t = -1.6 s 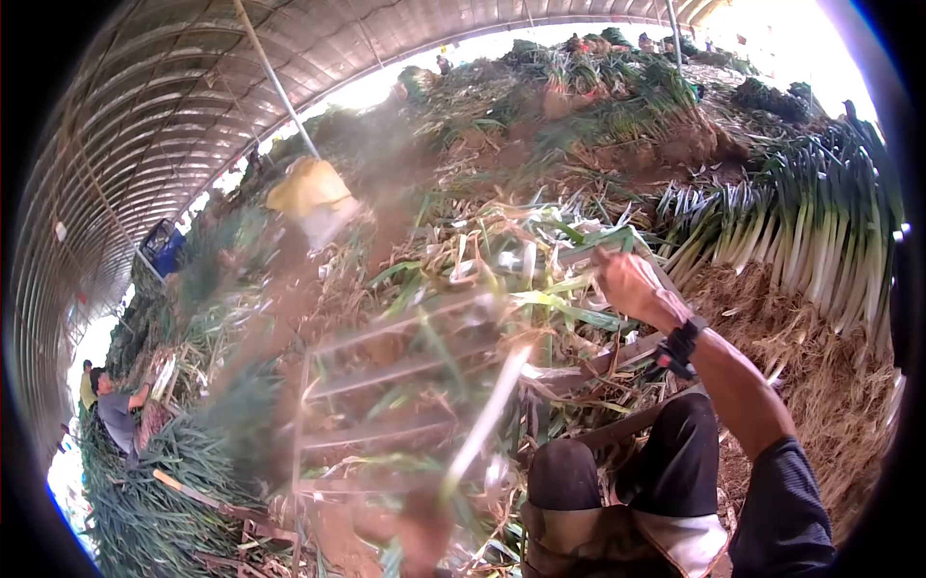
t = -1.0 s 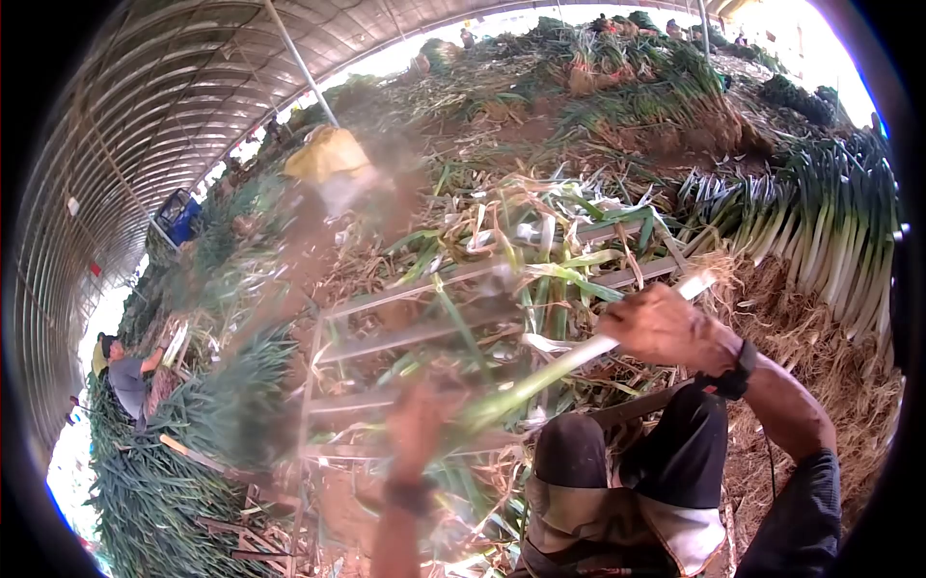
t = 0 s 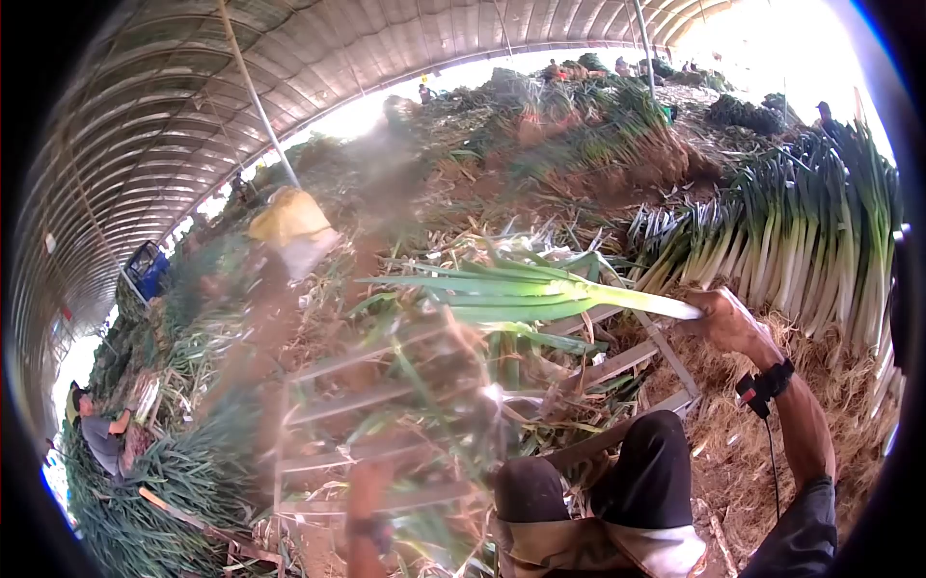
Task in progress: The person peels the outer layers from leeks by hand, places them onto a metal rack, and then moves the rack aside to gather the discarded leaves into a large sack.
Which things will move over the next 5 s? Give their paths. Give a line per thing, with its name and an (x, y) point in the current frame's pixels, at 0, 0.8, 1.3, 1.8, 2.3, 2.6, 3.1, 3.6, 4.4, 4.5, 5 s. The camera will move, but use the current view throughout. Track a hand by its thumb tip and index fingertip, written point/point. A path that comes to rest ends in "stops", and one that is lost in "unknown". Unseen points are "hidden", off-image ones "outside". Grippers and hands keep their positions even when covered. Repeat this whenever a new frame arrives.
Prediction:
peeled leek: (557, 295) (698, 256) hidden hidden hidden hidden hidden hidden hidden hidden hidden
dark-handled knife: hidden hidden hidden hidden hidden hidden hidden hidden (586, 282) (610, 269) (706, 364)
left hand: (391, 466)/(387, 464) (564, 380)/(551, 374) (597, 387)/(585, 380) (575, 397)/(565, 391) (547, 409)/(539, 404) (531, 418)/(524, 413) (515, 432)/(508, 427) (498, 449)/(496, 445) (452, 412)/(452, 408) (449, 416)/(450, 413) (483, 450)/(479, 455)
right hand: (685, 332)/(683, 316) (789, 322)/(788, 296) unknown

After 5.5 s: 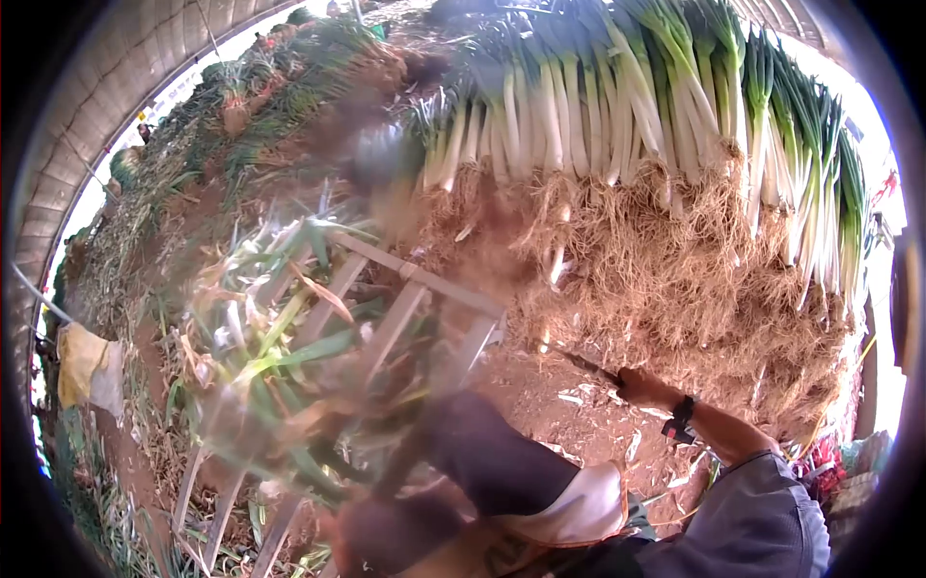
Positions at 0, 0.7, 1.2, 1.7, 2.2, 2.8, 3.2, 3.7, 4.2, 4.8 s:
dark-handled knife: (590, 367) (593, 412) hidden hidden hidden hidden hidden hidden hidden (342, 316)
bunch of leek peelings: (275, 354) (275, 354) (275, 354) (275, 354) (270, 377) (257, 393) (231, 385) (153, 307) hidden hidden
left hand: (348, 503)/(349, 498) (357, 487)/(354, 481) (325, 485)/(326, 481) (288, 476)/(278, 475) (272, 432)/(263, 428) (249, 415)/(251, 416) (221, 398)/(225, 389) (128, 325)/(134, 331) (324, 557)/(335, 566) (256, 534)/(271, 534)
right hand: (618, 393)/(623, 384) (626, 433)/(630, 424) (591, 396)/(592, 378) (402, 331)/(404, 279) (292, 309)/(270, 299) (227, 386)/(244, 390) (217, 393)/(226, 396) (141, 289)/(138, 284) (370, 412)/(358, 400) (357, 427)/(337, 413)

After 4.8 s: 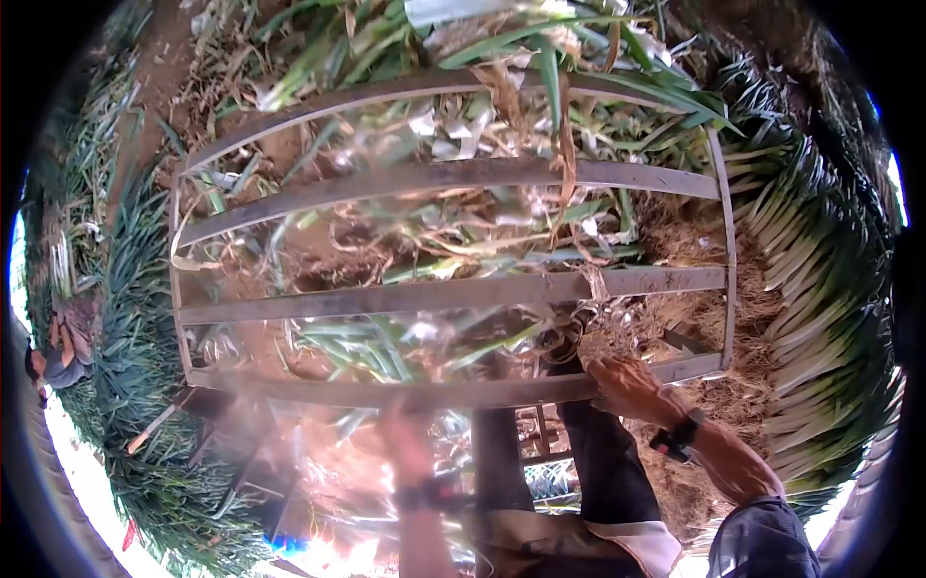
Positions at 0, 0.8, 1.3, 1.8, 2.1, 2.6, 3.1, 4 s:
slatted metal rack: (456, 238) (412, 159) (372, 106) (390, 102) (415, 108) (450, 102) (487, 95) (516, 100)
left hand: (396, 396)/(405, 390) (253, 208)/(250, 209) (228, 91)/(223, 100) (226, 80)/(219, 87) (226, 83)/(220, 85) (228, 110)/(220, 106) (225, 117)/(220, 112) (228, 122)/(223, 113)
right hand: (596, 395)/(596, 370) (681, 272)/(682, 245) (697, 163)/(688, 115) (695, 142)/(684, 117) (687, 153)/(677, 115) (684, 181)/(677, 141) (689, 173)/(697, 152) (693, 169)/(693, 136)

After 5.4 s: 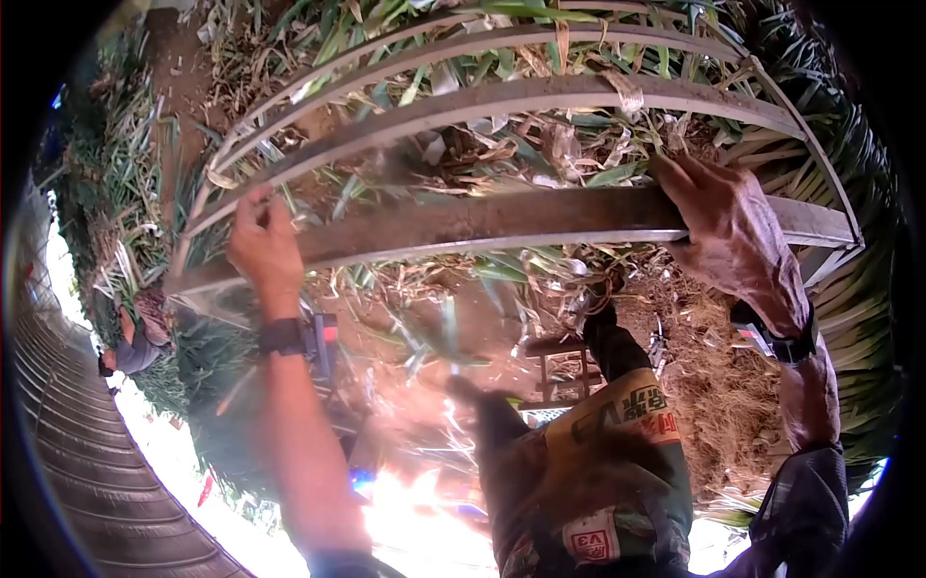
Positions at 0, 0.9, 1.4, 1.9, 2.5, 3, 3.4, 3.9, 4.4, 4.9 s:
slatted metal rack: (499, 116) (422, 110) (374, 96) (319, 112) (272, 141) (292, 119) (322, 88) (342, 88) (337, 93) (351, 88)
left hand: (274, 197)/(268, 187) (254, 183)/(251, 169) (227, 174)/(230, 170) (218, 150)/(218, 151) (202, 154)/(191, 151) (212, 160)/(206, 160) (221, 146)/(216, 146) (191, 169)/(200, 165) (194, 176)/(198, 173) (193, 179)/(198, 179)
right hand: (669, 199)/(665, 182) (690, 185)/(679, 153) (687, 168)/(685, 122) (697, 133)/(680, 89) (652, 86)/(636, 60) (683, 113)/(668, 78) (684, 117)/(662, 58) (542, 103)/(523, 72) (552, 103)/(526, 63) (558, 109)/(547, 72)

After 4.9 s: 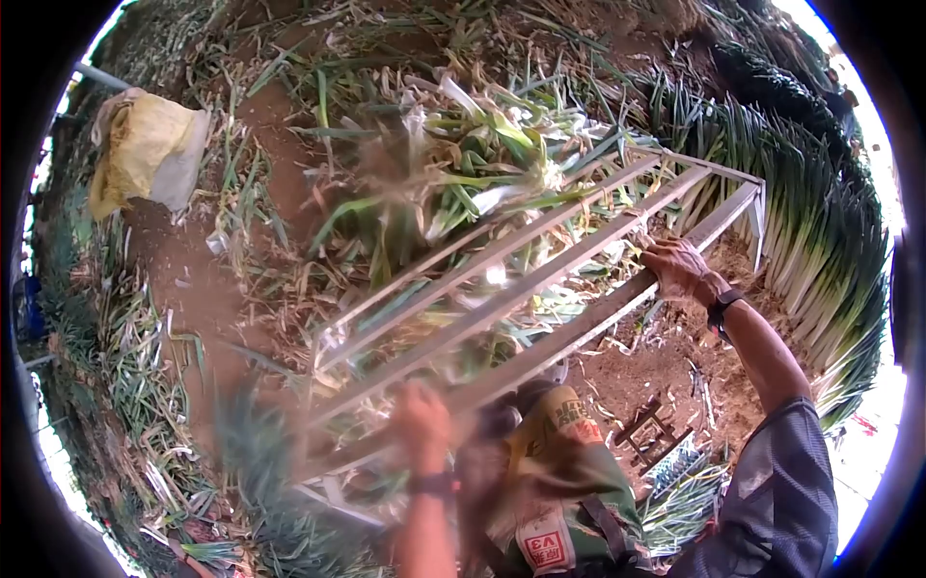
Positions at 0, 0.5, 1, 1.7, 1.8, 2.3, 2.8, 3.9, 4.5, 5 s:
slatted metal rack: (521, 296) (534, 290) (536, 282) (533, 285) (526, 284) (516, 311) (537, 342) (524, 394) stops
left hand: (424, 386)/(421, 386) (425, 389)/(423, 391) (420, 387)/(421, 392) (433, 394)/(430, 398) (432, 394)/(427, 398) (453, 417)/(451, 422) (504, 465)/(499, 469) (534, 507)/(531, 506) outside outside
right hand: (658, 278)/(651, 264) (658, 283)/(656, 273) (656, 276)/(652, 265) (658, 287)/(653, 271) (661, 287)/(655, 270) (663, 314)/(660, 298) (673, 372)/(672, 363) (624, 468)/(622, 458) (618, 465)/(615, 456) (596, 485)/(597, 477)

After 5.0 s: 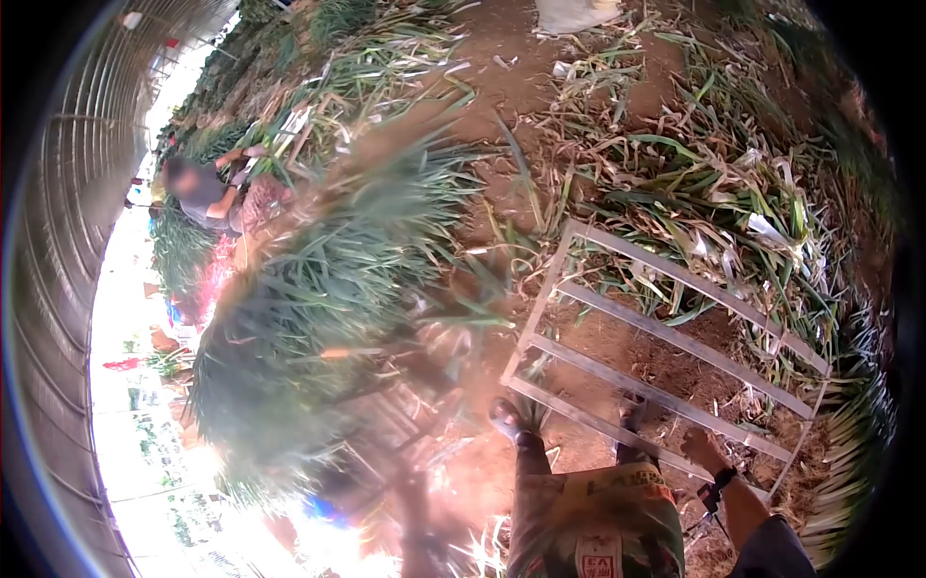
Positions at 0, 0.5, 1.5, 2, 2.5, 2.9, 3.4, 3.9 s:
wooden-handled sickle: (362, 350) (364, 351) (444, 354) (501, 338) (563, 197) (534, 280) (540, 305) (550, 230)
left hand: (422, 474)/(410, 468) (325, 347)/(312, 340) (390, 380)/(395, 381) (452, 452)/(458, 451) (447, 456)/(451, 457) (399, 402)/(403, 402) (359, 329)/(363, 331) (352, 334)/(356, 338)
right hand: (684, 445)/(687, 442) (590, 476)/(597, 470) (393, 363)/(396, 371) (469, 334)/(473, 335) (535, 197)/(543, 197) (529, 281)/(533, 277) (510, 288)/(514, 297) (506, 204)/(509, 213)

